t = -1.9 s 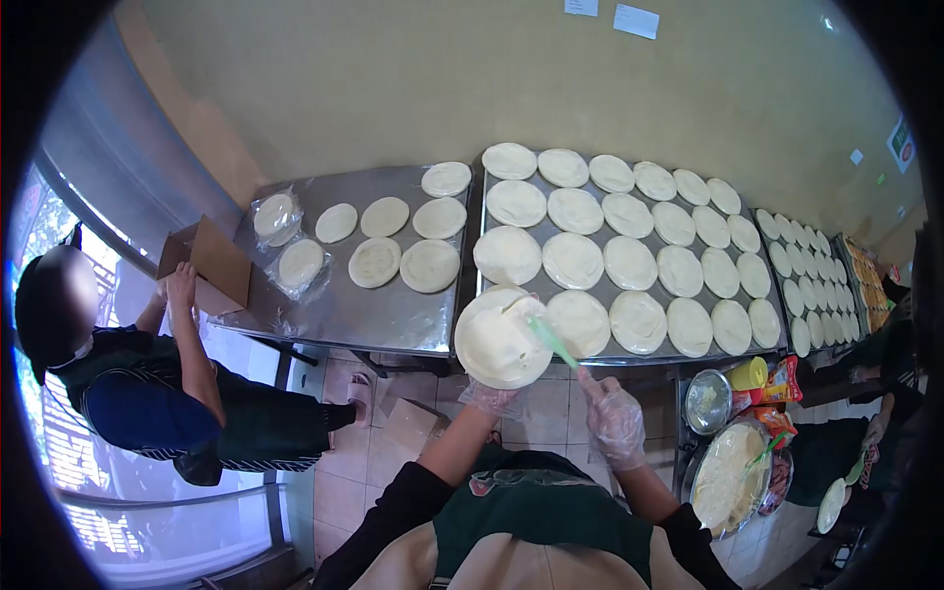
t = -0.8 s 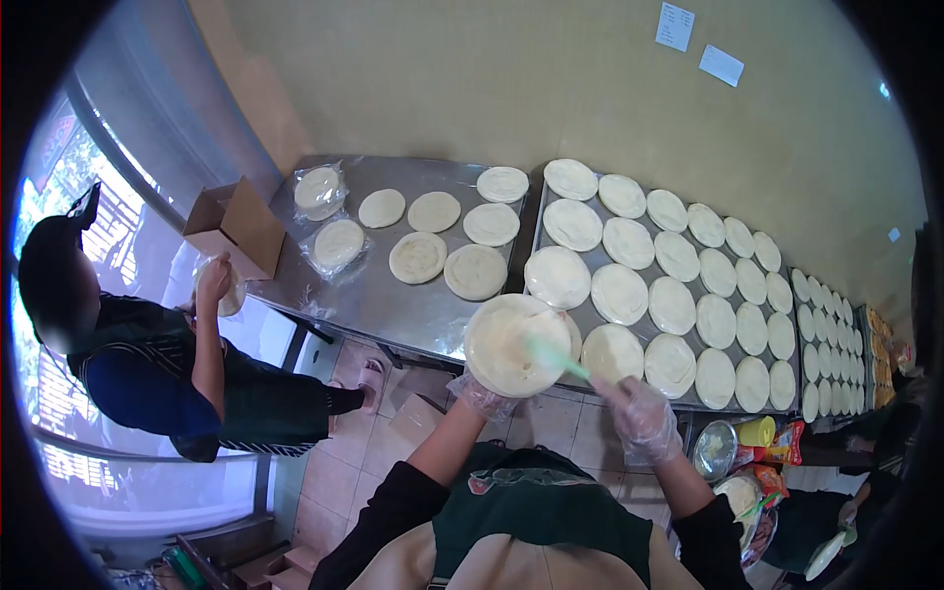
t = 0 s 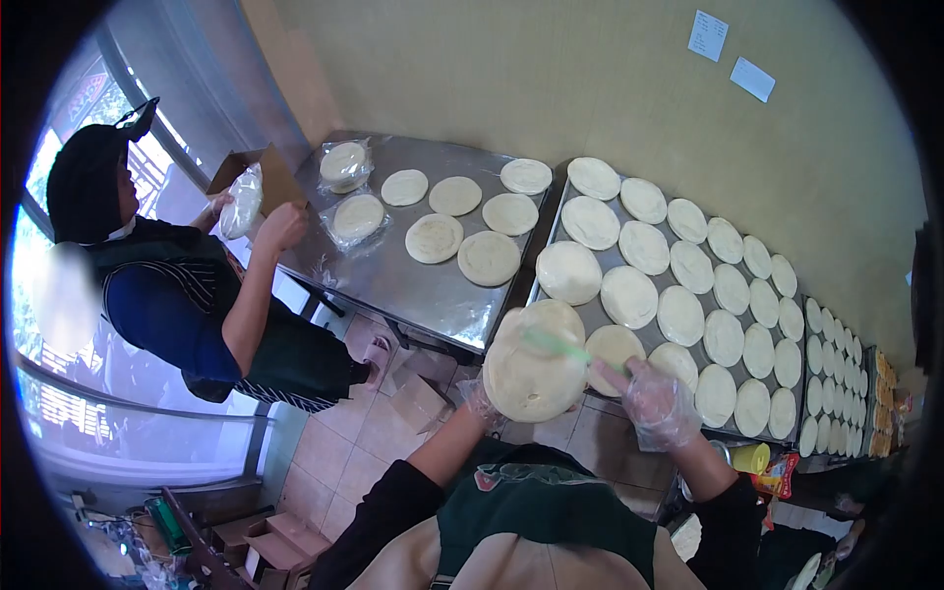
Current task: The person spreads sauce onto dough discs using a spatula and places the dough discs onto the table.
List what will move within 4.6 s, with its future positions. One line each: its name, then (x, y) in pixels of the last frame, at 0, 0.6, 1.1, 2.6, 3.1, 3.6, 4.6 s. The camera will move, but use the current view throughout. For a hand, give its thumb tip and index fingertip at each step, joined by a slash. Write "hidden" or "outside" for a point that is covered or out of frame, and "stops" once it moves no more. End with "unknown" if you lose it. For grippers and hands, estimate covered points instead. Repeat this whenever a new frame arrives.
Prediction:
green spatula: (558, 347) (557, 343) (555, 389) (558, 403) (581, 354) (546, 329) (568, 222)
dough disc: (534, 366) (537, 357) (506, 332) (498, 359) (508, 377) (487, 329) (474, 181)
left hand: (518, 331)/(564, 334) (532, 333)/(572, 323) (479, 320)/(509, 298) (491, 345)/(512, 316) (486, 369)/(504, 345) (457, 322)/(474, 306) (442, 180)/(462, 167)
right hand: (632, 392)/(601, 364) (632, 395)/(611, 364) (634, 433)/(610, 404) (614, 437)/(603, 418) (626, 398)/(619, 380) (602, 369)/(587, 348) (572, 271)/(575, 251)

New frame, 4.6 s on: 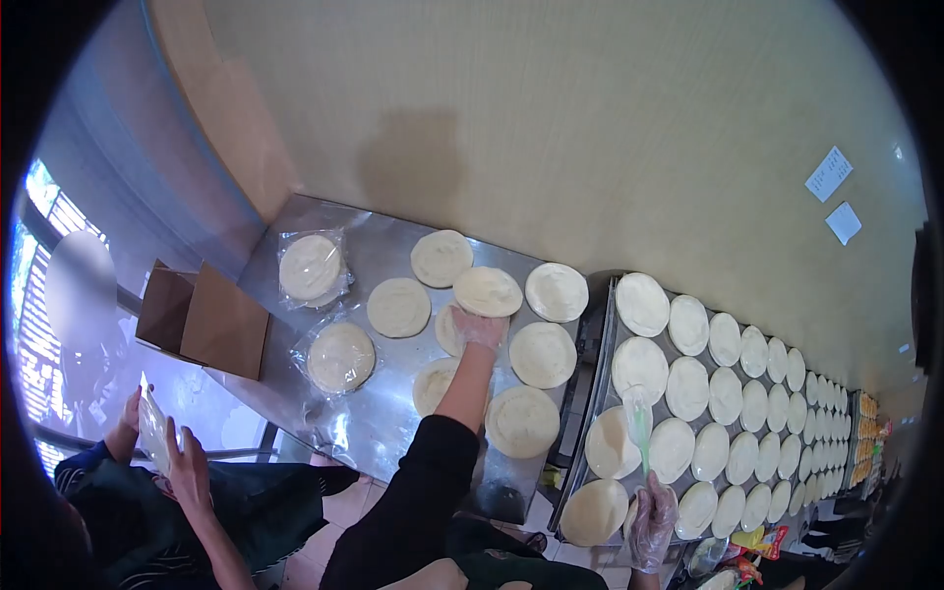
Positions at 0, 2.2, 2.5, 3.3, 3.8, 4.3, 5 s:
green spatula: (642, 428) outside outside outside outside outside outside
dough disc: (487, 292) (502, 274) stops
dough disc: (441, 258) (670, 548) outside outside outside outside outside
left hand: (450, 301)/(474, 278) (657, 559)/(663, 545) outside (683, 587)/outside (685, 587)/outside (695, 584)/(709, 587) (693, 582)/(712, 581)
right hand: (643, 495)/(651, 476) outside outside outside outside outside outside

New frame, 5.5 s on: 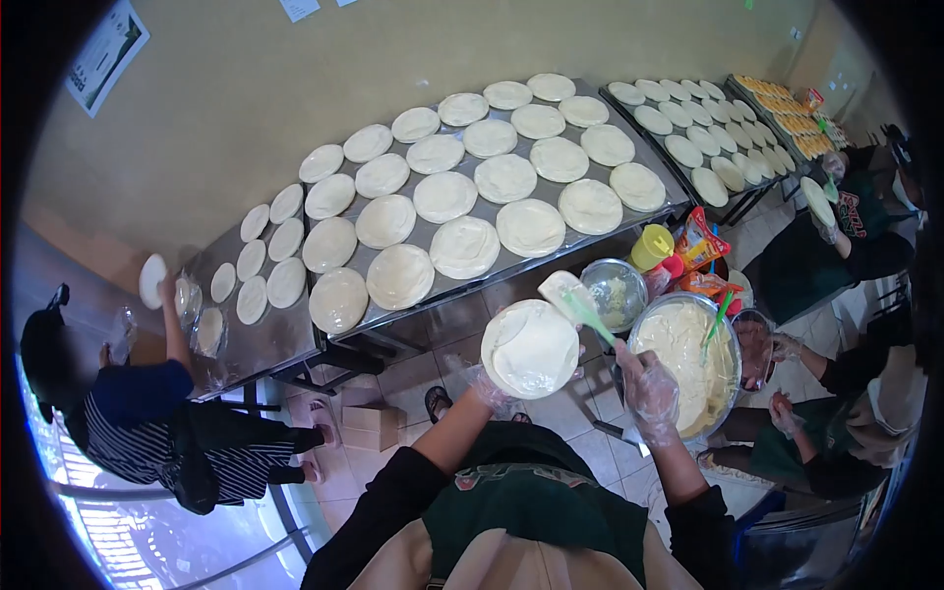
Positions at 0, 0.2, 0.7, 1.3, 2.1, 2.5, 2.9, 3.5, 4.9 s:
green spatula: (584, 311) (526, 360) (538, 326) (556, 284) (476, 266) (434, 351) (348, 351) (354, 320) (285, 264)
dough disc: (529, 350) (531, 354) (516, 349) (504, 330) (417, 332) (388, 321) (365, 317) (319, 325) (286, 364)
left hand: (504, 309)/(558, 310) (517, 316)/(562, 319) (502, 315)/(545, 314) (481, 312)/(518, 298) (396, 304)/(434, 283) (358, 302)/(392, 278) (334, 308)/(358, 280) (338, 315)/(316, 294) (267, 369)/(270, 346)
right hand: (629, 368)/(620, 344) (602, 393)/(575, 375) (607, 366)/(576, 343) (607, 348)/(592, 320) (540, 323)/(517, 297) (506, 387)/(492, 375) (419, 372)/(399, 359) (411, 347)/(387, 334) (328, 280)/(314, 270)

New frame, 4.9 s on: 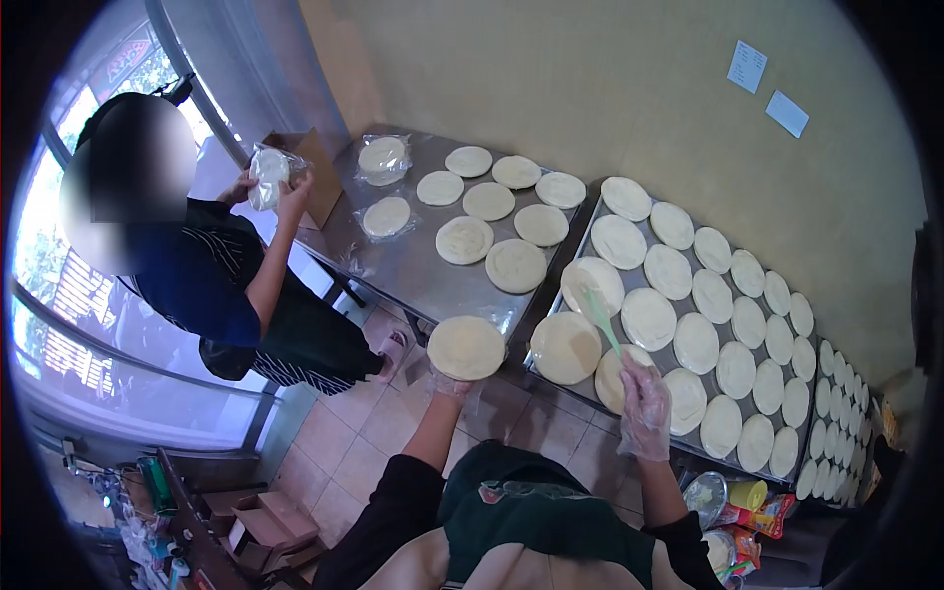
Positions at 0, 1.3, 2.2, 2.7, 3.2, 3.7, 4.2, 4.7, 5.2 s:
green spatula: (599, 314) (600, 260) (688, 589) (649, 587) (642, 587) outside (699, 550) (696, 530) (712, 507)
dough disc: (466, 348) (485, 314) stops
dough disc: (515, 265) (516, 265) (528, 244) (713, 457) (692, 506) (671, 511) (691, 529) (690, 509) (665, 473)
left hand: (443, 334)/(465, 317) (501, 261)/(479, 264) (503, 253)/(495, 228) (706, 448)/(723, 440) (700, 485)/(711, 499) (680, 491)/(690, 512) (703, 511)/(712, 527) (700, 488)/(713, 507) (674, 460)/(687, 458)
right hand: (626, 377)/(625, 357) (598, 321)/(606, 306) outside outside outside outside (672, 588)/(682, 581) (686, 568)/(694, 555) (689, 563)/(702, 544)

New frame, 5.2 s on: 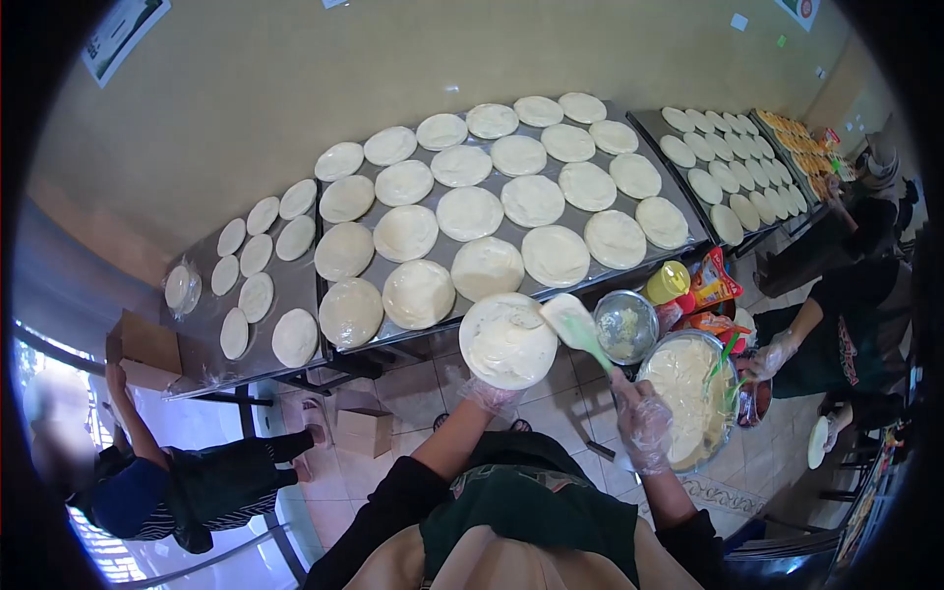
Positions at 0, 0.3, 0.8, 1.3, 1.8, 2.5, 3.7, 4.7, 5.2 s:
green spatula: (584, 333) (514, 337) (481, 331) (454, 302) (365, 308) (335, 350) (287, 344) (324, 302) (336, 329)
dough disc: (507, 341) (479, 342) (414, 330) (396, 341) (381, 358) (342, 358) (303, 356) (314, 345) (308, 339)
left hand: (494, 325)/(522, 311) (463, 322)/(499, 307) (392, 318)/(420, 290) (364, 312)/(415, 300) (351, 343)/(391, 320) (310, 340)/(341, 320) (290, 349)/(306, 321) (293, 352)/(301, 327) (278, 351)/(286, 325)
right hand: (621, 400)/(610, 375) (561, 389)/(543, 365) (524, 386)/(508, 365) (517, 347)/(496, 326) (448, 326)/(401, 311) (404, 361)/(360, 353) (347, 356)/(308, 341) (376, 330)/(354, 312) (407, 341)/(366, 330)

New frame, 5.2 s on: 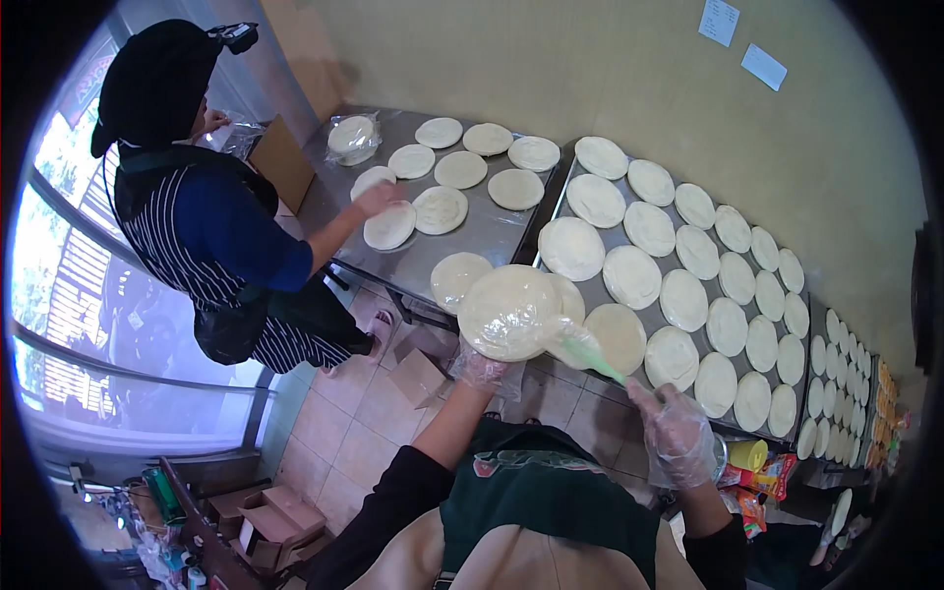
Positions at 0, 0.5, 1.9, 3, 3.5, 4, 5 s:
green spatula: (590, 354) (566, 354) (568, 221) (541, 213) (562, 210) (697, 331) (651, 563)
dough disc: (509, 313) (495, 308) (478, 219) (487, 221) (494, 231) stops
dough disc: (515, 189) (515, 189) (515, 189) (515, 189) (516, 189) (484, 170) (659, 476)
left hand: (474, 305)/(499, 285) (466, 309)/(487, 286) (452, 208)/(477, 201) (485, 178)/(490, 203) (504, 184)/(482, 184) (468, 178)/(469, 156) (671, 451)/(686, 461)
right hand: (646, 413)/(629, 385) (634, 413)/(615, 382) (591, 281)/(588, 258) (561, 260)/(561, 238) (574, 262)/(577, 240) (667, 374)/(670, 364) (646, 579)/(646, 580)

